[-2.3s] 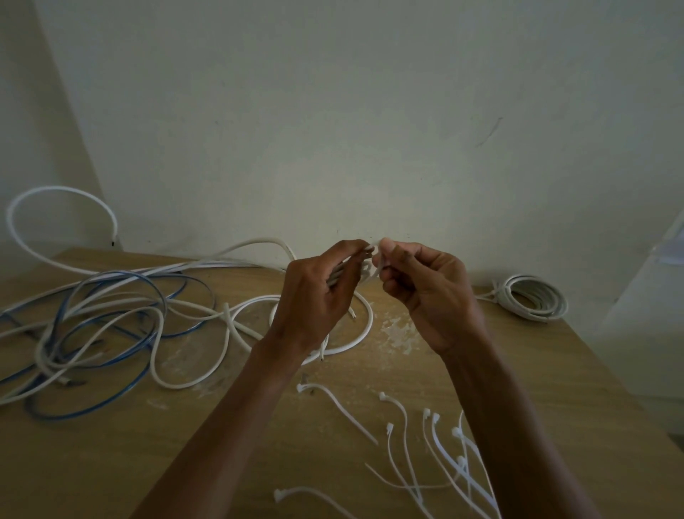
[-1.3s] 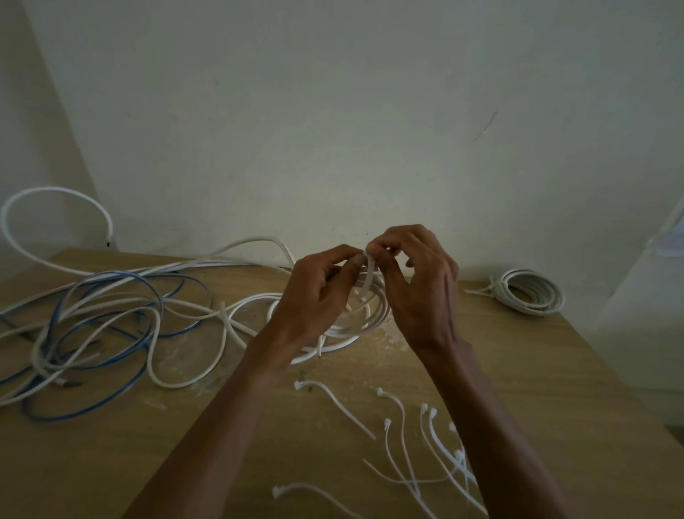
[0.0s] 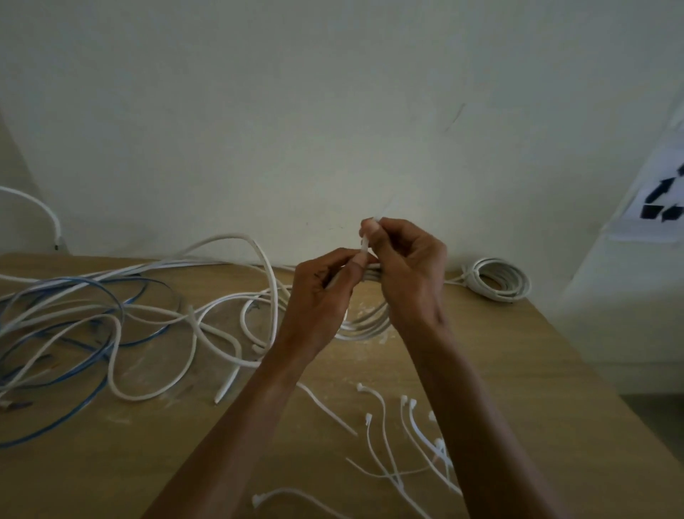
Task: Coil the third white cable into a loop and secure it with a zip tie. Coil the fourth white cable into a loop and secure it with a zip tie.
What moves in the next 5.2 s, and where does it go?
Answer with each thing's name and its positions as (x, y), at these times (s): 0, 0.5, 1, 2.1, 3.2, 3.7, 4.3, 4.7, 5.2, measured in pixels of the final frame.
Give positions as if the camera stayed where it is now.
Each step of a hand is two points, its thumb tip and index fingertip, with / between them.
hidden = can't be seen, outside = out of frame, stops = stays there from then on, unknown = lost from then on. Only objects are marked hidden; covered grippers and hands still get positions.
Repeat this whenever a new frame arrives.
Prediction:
thin off-white coiled cable: (358, 305) (358, 311) (343, 294) (489, 260) (491, 270) stops
white zip tie: (364, 244) (363, 259) (303, 238) (446, 255) (451, 264) stops
thick white cable with black tip: (96, 276) (96, 276) (96, 276) hidden (95, 280) (109, 276) (172, 269) (188, 269) (277, 263)
left hand: (356, 258)/(375, 262) (368, 274)/(373, 274) (315, 255)/(329, 255) (449, 339)/(429, 303) (339, 318)/(332, 322) (287, 325)/(285, 317) (339, 322)/(312, 260) (317, 267)/(318, 308) (176, 221)/(169, 254)
right hand: (370, 226)/(364, 227) (368, 241)/(361, 250) (358, 272)/(353, 289) (499, 283)/(504, 275) (331, 292)/(326, 317) (321, 247)/(301, 260) (392, 203)/(368, 220) (338, 236)/(321, 237) (285, 264)/(282, 264)

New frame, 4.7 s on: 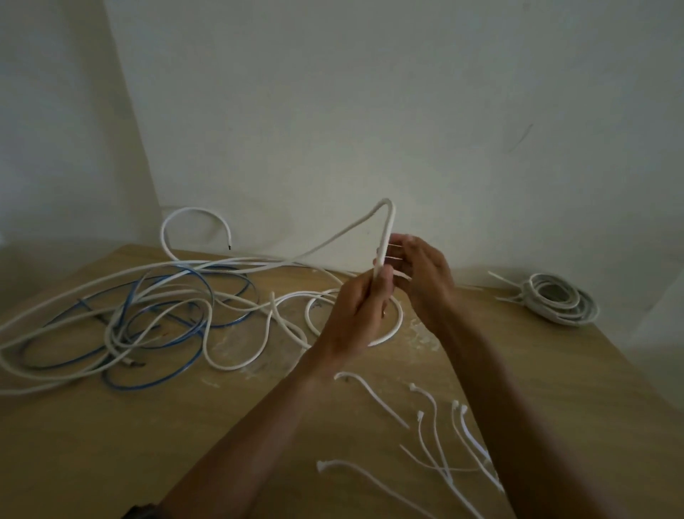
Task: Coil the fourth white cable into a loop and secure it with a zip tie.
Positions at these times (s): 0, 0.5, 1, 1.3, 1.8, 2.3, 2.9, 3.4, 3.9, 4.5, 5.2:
thick white cable with black tip: (283, 262) (347, 266) (321, 261) (317, 233) (276, 179) (225, 191) (215, 205) (223, 239) (229, 249) (264, 206) (359, 278)
left hand: (386, 269)/(384, 305) (278, 223)/(274, 248) (188, 241)/(225, 244) (289, 241)/(287, 245) (273, 166)/(283, 186) (280, 228)/(273, 227) (292, 239)/(299, 255) (269, 213)/(278, 232) (268, 221)/(274, 241) (233, 156)/(259, 166) (306, 155)/(289, 170)
right hand: (403, 244)/(386, 245) (347, 268)/(345, 268) (323, 192)/(324, 198) (318, 161)/(315, 165) (281, 299)/(275, 286) (313, 239)/(308, 240) (314, 264)/(311, 260) (329, 297)/(331, 277) (321, 288)/(335, 257) (321, 241)/(315, 259) (370, 174)/(375, 182)

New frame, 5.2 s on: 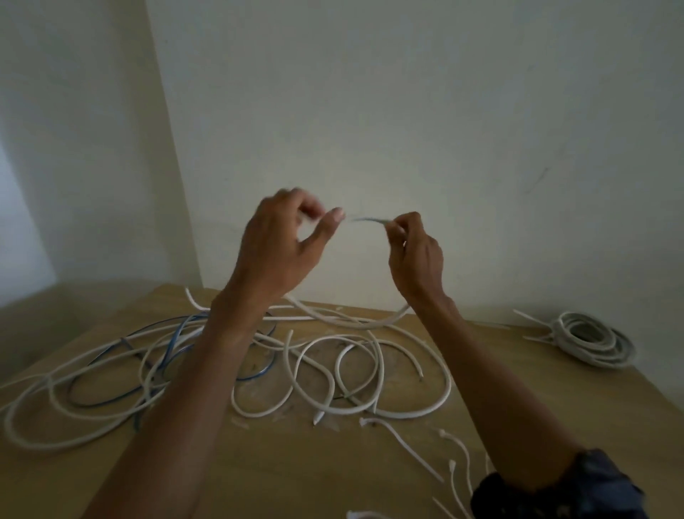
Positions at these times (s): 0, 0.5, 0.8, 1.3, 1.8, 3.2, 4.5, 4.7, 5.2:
thick white cable with black tip: (385, 321) (347, 317) (368, 295) (407, 302) (407, 304) (355, 307) (357, 285) (357, 304) (346, 330)
left hand: (337, 212)/(320, 224) (335, 199)/(326, 230) (262, 182)/(265, 180) (342, 280)/(323, 266) (314, 265)/(328, 277) (285, 253)/(286, 286) (310, 272)/(331, 290) (320, 291)/(324, 313) (314, 321)/(317, 337)
right hand: (393, 223)/(397, 229) (366, 289)/(353, 290) (374, 266)/(369, 266) (426, 212)/(420, 216) (415, 221)/(404, 227) (415, 281)/(423, 279) (322, 318)/(319, 291) (333, 335)/(334, 320) (391, 344)/(391, 340)

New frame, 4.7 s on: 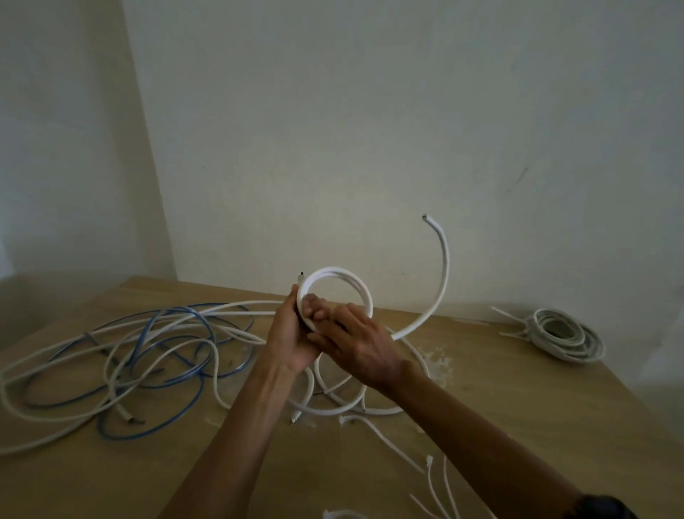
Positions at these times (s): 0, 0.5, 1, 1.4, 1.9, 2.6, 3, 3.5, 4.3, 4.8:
thick white cable with black tip: (338, 300) (326, 326) (340, 320) (350, 306) (361, 305) (367, 300) (386, 360) (393, 366) (388, 353) (345, 325)
left hand: (300, 285)/(304, 308) (294, 316)/(296, 332) (306, 285)/(305, 321) (334, 286)/(327, 319) (329, 281)/(344, 322) (346, 286)/(377, 291) (379, 295)/(374, 341) (392, 301)/(391, 351) (365, 313)/(372, 338) (313, 293)/(319, 314)
right hand: (313, 330)/(314, 315) (371, 340)/(371, 336) (452, 284)/(419, 305) (419, 325)/(409, 328) (398, 290)/(383, 289) (361, 313)/(346, 292) (391, 300)/(378, 295) (417, 300)/(415, 332) (421, 303)/(412, 331) (387, 448)/(398, 441)

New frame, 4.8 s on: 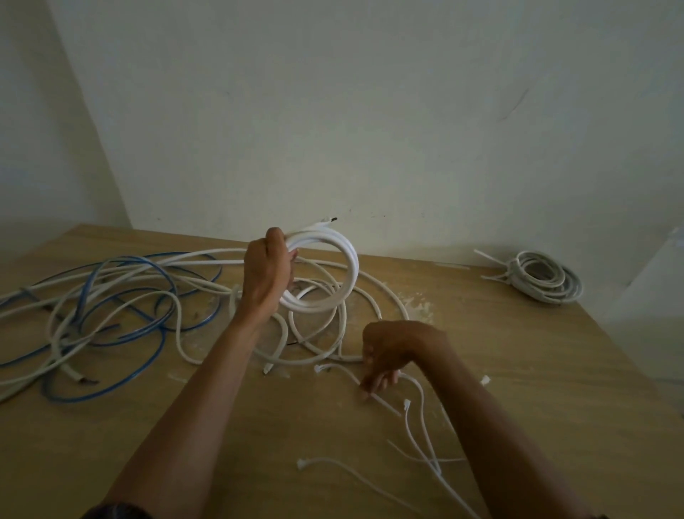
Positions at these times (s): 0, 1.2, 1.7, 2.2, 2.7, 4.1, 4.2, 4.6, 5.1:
thick white cable with black tip: (318, 270) (318, 263) (343, 273) (330, 273) (346, 284) (338, 286) (332, 284) (347, 286) (351, 283)
white zip tie: (361, 385) (337, 277) (320, 262) (318, 228) (350, 238) (318, 249) (322, 239) (356, 242) (360, 246)
left hand: (281, 235)/(289, 258) (273, 237)/(288, 257) (305, 233)/(318, 257) (317, 223)/(324, 220) (347, 234)/(351, 222) (315, 234)/(332, 237) (321, 233)/(332, 230) (351, 235)/(358, 228) (358, 238)/(360, 233)
right hand: (364, 393)/(376, 386) (344, 278)/(341, 268) (344, 269)/(340, 264) (350, 255)/(336, 253) (357, 251)/(355, 257) (329, 284)/(324, 278) (343, 262)/(339, 255) (365, 247)/(361, 244) (368, 245)/(364, 247)

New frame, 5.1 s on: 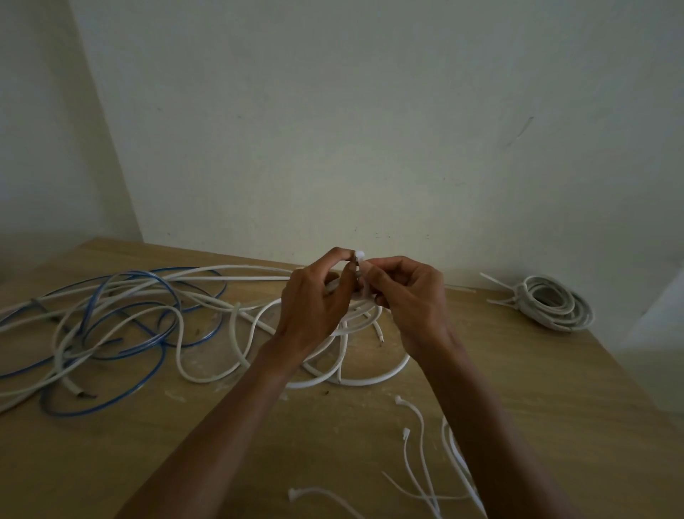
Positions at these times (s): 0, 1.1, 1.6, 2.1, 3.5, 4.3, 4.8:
thick white cable with black tip: (351, 306) (354, 311) (353, 304) (352, 302) (367, 345) (339, 319) (371, 346)
white zip tie: (359, 270) (365, 283) (363, 281) (358, 277) (381, 295) (337, 263) (375, 281)
left hand: (358, 261)/(361, 255) (359, 269)/(361, 267) (358, 269)/(359, 268) (355, 264)/(358, 266) (377, 293)/(372, 324) (343, 268)/(352, 282) (380, 293)/(388, 306)
right hand: (368, 268)/(363, 270) (370, 275)/(373, 273) (369, 275)/(374, 268) (363, 277)/(354, 285) (388, 267)/(385, 267) (356, 300)/(363, 289) (384, 267)/(375, 281)

